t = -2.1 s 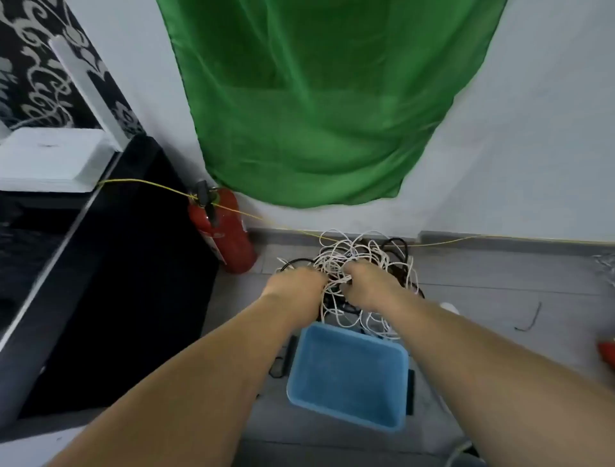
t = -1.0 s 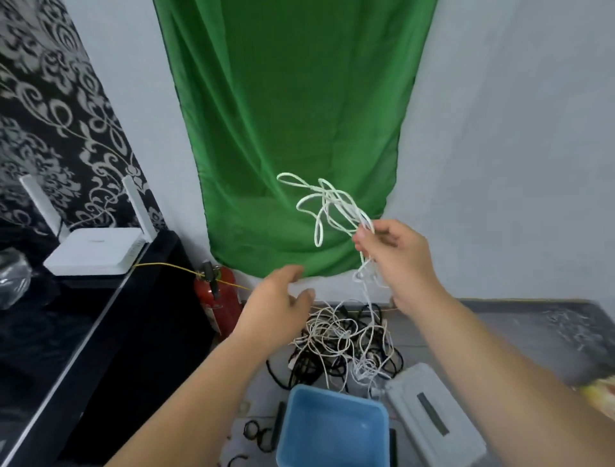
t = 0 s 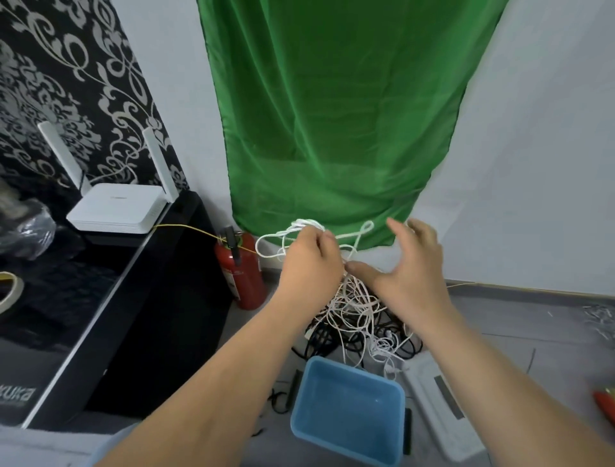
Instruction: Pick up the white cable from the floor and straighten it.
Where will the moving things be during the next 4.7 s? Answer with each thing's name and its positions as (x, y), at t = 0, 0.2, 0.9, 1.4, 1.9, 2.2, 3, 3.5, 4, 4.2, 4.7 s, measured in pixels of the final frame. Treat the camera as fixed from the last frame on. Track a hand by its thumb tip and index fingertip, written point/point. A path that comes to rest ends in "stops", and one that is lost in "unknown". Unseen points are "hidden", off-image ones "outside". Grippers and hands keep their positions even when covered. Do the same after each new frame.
white cable with plug: (317, 239) (329, 249) (362, 245) (376, 260) (335, 238) (366, 250) (371, 269) (358, 262) (332, 286) (348, 293) (385, 274)
left hand: (325, 234)/(329, 251) (306, 229)/(328, 241) (363, 259)/(358, 251) (330, 262)/(323, 278) (369, 227)/(370, 221) (350, 216)/(371, 232) (355, 266)/(357, 271) (251, 189)/(275, 201) (345, 233)/(357, 223) (345, 229)/(341, 209) (377, 294)/(390, 266)
right hand: (347, 264)/(386, 223) (360, 256)/(351, 272) (380, 241)/(385, 217) (466, 239)/(480, 215) (363, 294)/(361, 263) (361, 275)/(367, 284) (396, 252)/(393, 266) (455, 308)/(450, 307) (428, 271)/(429, 264) (338, 317)/(326, 303) (406, 239)/(385, 254)

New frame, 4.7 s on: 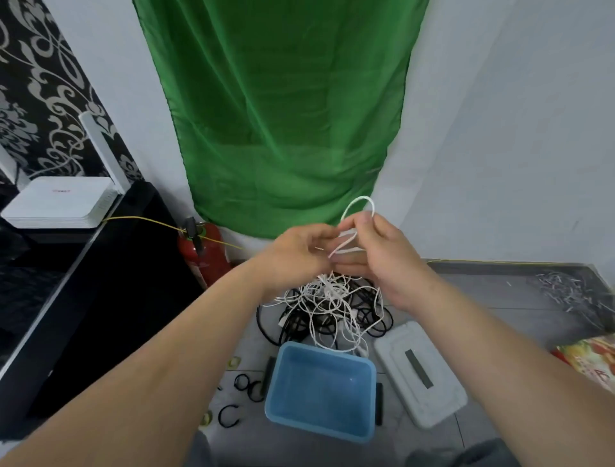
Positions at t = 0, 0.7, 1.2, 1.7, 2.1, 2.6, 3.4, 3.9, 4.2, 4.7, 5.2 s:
white cable with plug: (341, 248) (323, 243) (315, 261) (322, 251) (347, 254) (359, 263) (337, 261) (346, 300) (358, 315) (346, 280) (349, 286)
left hand: (334, 268)/(347, 241) (311, 198)/(325, 197) (284, 196)/(299, 202) (295, 192)/(295, 200) (349, 245)/(345, 229) (352, 216)/(361, 204) (344, 230)/(354, 207) (318, 323)/(312, 337) (317, 295)/(281, 308) (337, 238)/(329, 260) (332, 296)/(320, 322)
right hand: (358, 212)/(341, 228) (349, 220)/(322, 233) (327, 267)/(328, 263) (367, 235)/(359, 242) (369, 218)/(350, 257) (369, 222)/(334, 258) (381, 215)/(346, 247) (416, 231)/(393, 232) (381, 259)/(364, 282) (358, 253)/(328, 269) (385, 219)/(372, 227)

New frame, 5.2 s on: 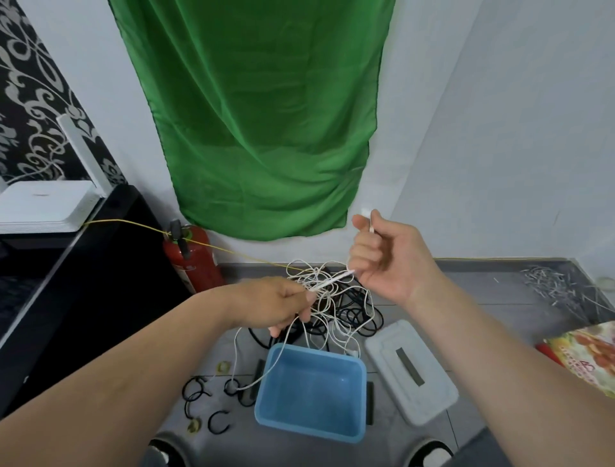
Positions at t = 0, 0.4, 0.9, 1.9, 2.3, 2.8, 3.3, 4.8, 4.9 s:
white cable with plug: (332, 281) (322, 300) (339, 263) (365, 267) (367, 281) (379, 272) (372, 277) (377, 267) (380, 269)
left hand: (316, 292)/(305, 319) (305, 285)/(283, 285) (328, 269)/(329, 284) (359, 265)/(357, 283) (322, 291)/(311, 300) (356, 239)/(336, 264) (340, 301)/(330, 311) (352, 303)/(349, 317) (352, 317)/(350, 326)
right hand: (365, 214)/(351, 221) (317, 305)/(332, 334) (347, 227)/(329, 232) (366, 231)/(349, 242) (380, 234)/(391, 242) (381, 241)/(357, 268) (393, 225)/(403, 228) (409, 213)/(407, 218) (408, 209)/(409, 214)

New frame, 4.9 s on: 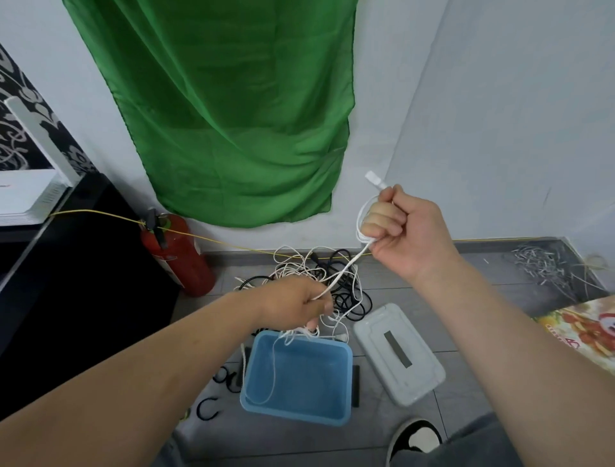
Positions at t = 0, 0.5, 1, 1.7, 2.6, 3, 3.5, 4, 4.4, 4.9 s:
white cable with plug: (357, 254) (339, 278) (360, 258) (393, 261) (354, 252) (354, 266) (351, 272) (339, 287) (340, 257) (355, 242)
left hand: (330, 304)/(328, 313) (320, 240)/(318, 247) (313, 246)/(325, 247) (353, 263)/(353, 240) (306, 277)/(292, 287) (351, 279)/(356, 271) (316, 298)/(308, 301) (329, 251)/(310, 256) (336, 270)/(325, 260) (347, 288)/(339, 249)
right hand: (385, 190)/(385, 195) (324, 274)/(331, 299) (379, 208)/(367, 219) (412, 191)/(402, 205) (401, 182)/(400, 197) (377, 180)/(372, 194) (369, 198)/(375, 215) (334, 261)/(332, 281) (342, 226)/(339, 241) (366, 204)/(360, 213)

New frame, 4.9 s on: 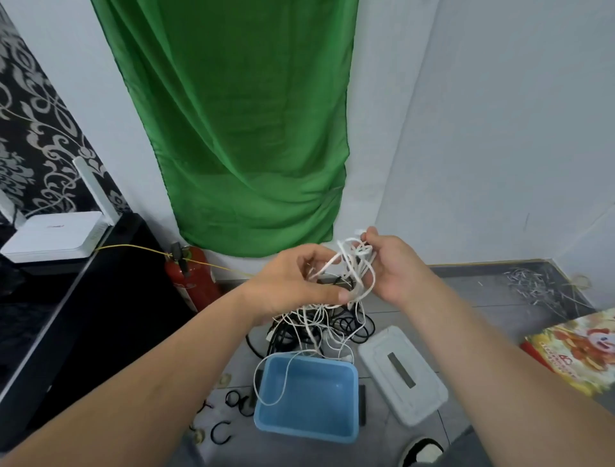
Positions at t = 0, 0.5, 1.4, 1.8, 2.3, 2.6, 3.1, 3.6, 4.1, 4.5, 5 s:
white cable with plug: (354, 265) (330, 270) (365, 261) (328, 248) (375, 269) (381, 261) (361, 254) (356, 264) (323, 298) (337, 269) (315, 293)
left hand: (348, 300)/(341, 271) (230, 241)/(234, 237) (327, 256)/(338, 258) (209, 246)/(218, 242) (317, 260)/(323, 235) (378, 263)/(377, 262) (340, 249)/(336, 268) (332, 301)/(320, 315) (310, 265)/(278, 277) (328, 279)/(337, 290) (298, 298)/(281, 303)
right hand: (361, 234)/(357, 242) (443, 254)/(440, 255) (403, 225)/(396, 234) (453, 258)/(451, 253) (417, 215)/(408, 222) (413, 208)/(405, 213) (407, 233)/(417, 230) (390, 201)/(385, 208) (327, 295)/(340, 313) (339, 244)/(328, 250) (326, 285)/(338, 294)

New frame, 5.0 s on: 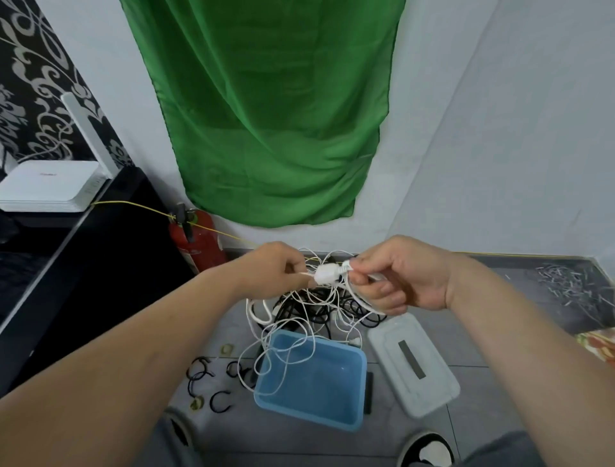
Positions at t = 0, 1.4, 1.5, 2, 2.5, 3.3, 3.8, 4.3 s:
white cable with plug: (334, 277) (375, 255) (379, 252) (394, 258) (342, 281) (339, 291) (367, 250) (336, 309)
left hand: (313, 280)/(293, 283) (357, 277)/(352, 286) (354, 274)/(352, 289) (355, 312)/(358, 330) (324, 234)/(312, 251) (305, 273)/(288, 280) (358, 271)/(364, 290) (319, 278)/(301, 279)
right hand: (349, 270)/(364, 283) (399, 196)/(398, 203) (406, 195)/(407, 201) (405, 203)/(412, 212) (333, 264)/(338, 295) (345, 282)/(366, 301) (374, 209)/(362, 218) (343, 311)/(362, 323)

